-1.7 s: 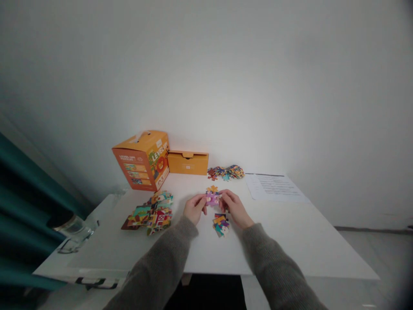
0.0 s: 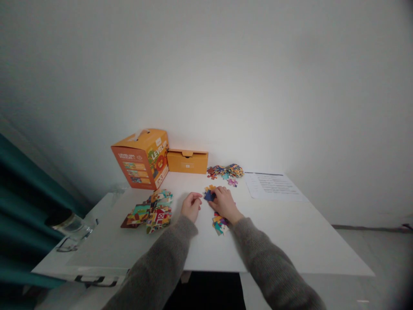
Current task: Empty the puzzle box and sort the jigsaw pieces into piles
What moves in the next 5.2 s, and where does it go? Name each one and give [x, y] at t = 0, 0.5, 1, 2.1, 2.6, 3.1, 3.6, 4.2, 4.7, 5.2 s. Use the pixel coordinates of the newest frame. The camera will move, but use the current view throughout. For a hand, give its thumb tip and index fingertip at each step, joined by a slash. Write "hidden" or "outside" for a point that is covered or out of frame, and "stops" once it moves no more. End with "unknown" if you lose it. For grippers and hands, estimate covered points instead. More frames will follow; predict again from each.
dark blue puzzle piece: [209, 195] [208, 196] [208, 198] hidden [154, 199] [154, 199] [154, 199] hidden hidden hidden
light blue puzzle piece with orange back: [211, 188] [211, 188] [211, 188] [211, 188] [213, 188] [210, 190] [215, 194] [181, 190] hidden hidden
left hand: [200, 201]/[201, 197] [205, 196]/[205, 199] [208, 200]/[206, 194] [174, 196]/[176, 195] [209, 195]/[213, 191] [208, 193]/[209, 192] [216, 195]/[209, 195] [180, 188]/[180, 184] [152, 195]/[150, 193] [192, 203]/[194, 201]
right hand: [210, 201]/[212, 194] [212, 200]/[210, 192] [214, 194]/[214, 202] [230, 195]/[226, 194] [229, 196]/[224, 194] [228, 197]/[223, 193] [223, 192]/[221, 198] [218, 196]/[217, 201] [231, 192]/[227, 192] [233, 194]/[229, 194]

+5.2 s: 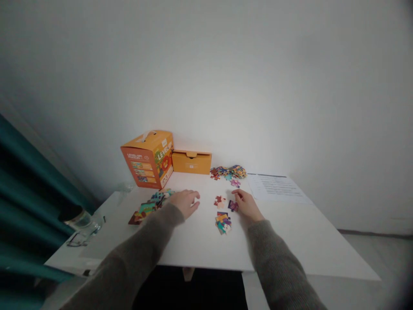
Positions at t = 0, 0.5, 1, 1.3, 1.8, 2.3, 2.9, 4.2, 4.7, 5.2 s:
purple, teal and white puzzle piece: [224, 226] [223, 224] [210, 203] [206, 198] [210, 198] [211, 200] hidden [229, 193] [224, 192] [218, 202]
teal and pink puzzle piece with orange back: [221, 219] [218, 211] [215, 203] [221, 197] [223, 193] [221, 196] [216, 205] hidden hidden hidden
left hand: [196, 202]/[198, 200] [225, 231]/[223, 219] [212, 199]/[212, 205] [207, 195]/[207, 203] [210, 198]/[208, 193] [211, 198]/[208, 194] [215, 203]/[213, 205] [163, 191]/[162, 188] [198, 192]/[198, 193] [218, 199]/[216, 196]
right hand: [236, 195]/[232, 194] [236, 194]/[231, 193] [220, 200]/[218, 205] [226, 193]/[226, 201] [228, 191]/[227, 193] [226, 194]/[226, 195] [221, 200]/[218, 194] [233, 190]/[234, 193] [230, 192]/[231, 194] [223, 197]/[222, 199]

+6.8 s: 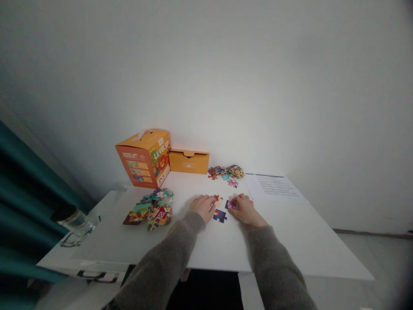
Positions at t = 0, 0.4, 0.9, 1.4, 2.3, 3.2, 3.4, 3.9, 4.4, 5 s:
purple and pink puzzle piece: [230, 205] [226, 202] [221, 201] [173, 181] [158, 195] [158, 195] [158, 195] hidden hidden hidden
navy and red puzzle piece: [220, 216] [220, 216] [220, 216] [220, 216] [219, 212] [209, 206] [206, 207] [162, 191] hidden hidden
left hand: [213, 205]/[216, 204] [217, 203]/[220, 199] [220, 202]/[219, 196] [176, 181]/[175, 180] [206, 206]/[206, 204] [208, 200]/[207, 199] [204, 200]/[205, 198] [165, 185]/[168, 184] [166, 187]/[168, 186] [213, 198]/[211, 203]
right hand: [230, 209]/[231, 203] [229, 205]/[227, 202] [228, 197]/[226, 189] [227, 201]/[221, 198] [214, 215]/[215, 208] [220, 199]/[221, 205] [227, 199]/[224, 197] [217, 204]/[221, 199] [221, 197]/[224, 197] [220, 199]/[218, 192]

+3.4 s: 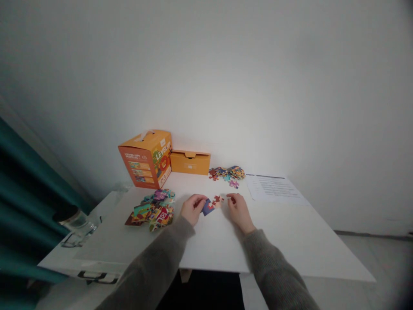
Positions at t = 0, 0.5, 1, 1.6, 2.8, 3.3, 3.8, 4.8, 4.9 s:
navy and red puzzle piece: [208, 207] [164, 191] hidden hidden hidden hidden hidden hidden hidden
left hand: [206, 200]/[206, 199] [167, 185]/[170, 184] [168, 187]/[170, 186] [215, 198]/[213, 203] [157, 208]/[161, 202] [142, 207]/[143, 208] [144, 208]/[144, 209] [158, 224]/[161, 214] [158, 224]/[161, 215]
right hand: [228, 199]/[226, 197] [219, 205]/[223, 199] [223, 197]/[225, 197] [221, 199]/[220, 193] [204, 201]/[198, 198] [161, 225]/[161, 213] [157, 226]/[157, 218] [166, 228]/[163, 214] [165, 232]/[164, 214]

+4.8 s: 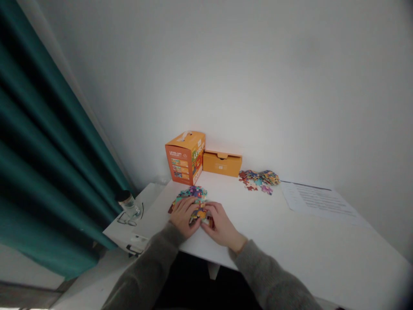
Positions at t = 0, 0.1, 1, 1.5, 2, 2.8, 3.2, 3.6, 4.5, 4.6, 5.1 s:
red barn puzzle piece: hidden hidden [218, 219] [243, 203] [250, 202] [236, 210] [234, 205] [230, 204] [233, 208] [234, 208] [238, 208]
yellow, orange and gray puzzle piece: [202, 214] [202, 213] [203, 212] [242, 215] [242, 230] [242, 229] [242, 229] [241, 229] [254, 218] [255, 218] hidden
left hand: [197, 218]/[200, 208] [197, 218]/[200, 209] [201, 220]/[200, 213] [239, 223]/[240, 212] [243, 235]/[242, 226] [237, 213]/[232, 202] [237, 213]/[230, 200] [232, 208]/[226, 201] [235, 212]/[230, 203] [236, 213]/[230, 202] [238, 217]/[234, 201]
right hand: [205, 223]/[203, 209] [204, 226]/[203, 209] [219, 227]/[219, 215] [247, 204]/[244, 200] [254, 201]/[252, 197] [244, 207]/[240, 206] [246, 207]/[242, 203] [240, 220]/[237, 212] [250, 224]/[252, 213] [251, 224]/[252, 213] [250, 210]/[247, 202]

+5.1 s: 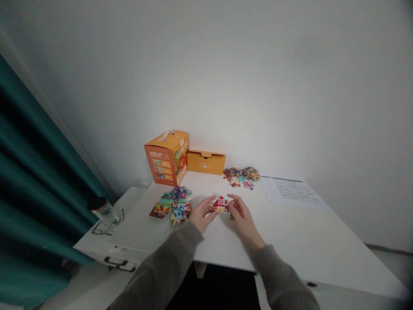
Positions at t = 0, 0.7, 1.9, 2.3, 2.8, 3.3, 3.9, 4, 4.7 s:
red barn puzzle piece: [221, 205] [220, 209] [218, 220] [218, 220] [219, 221] [221, 222] [224, 228] stops
yellow, orange and gray puzzle piece: hidden hidden [235, 212] [236, 213] [236, 212] [236, 210] [233, 210] [234, 207] [216, 191]
left hand: [219, 213]/[216, 198] [218, 217]/[221, 201] [218, 228]/[217, 217] [214, 227]/[216, 215] [214, 228]/[217, 217] [215, 228]/[218, 218] [218, 234]/[221, 224] stops
right hand: [230, 205]/[228, 198] [226, 207]/[223, 204] [239, 215]/[237, 208] [237, 219]/[238, 210] [236, 220]/[239, 213] [242, 209]/[243, 210] [241, 206]/[240, 207] [241, 203]/[240, 205] [222, 188]/[220, 187]

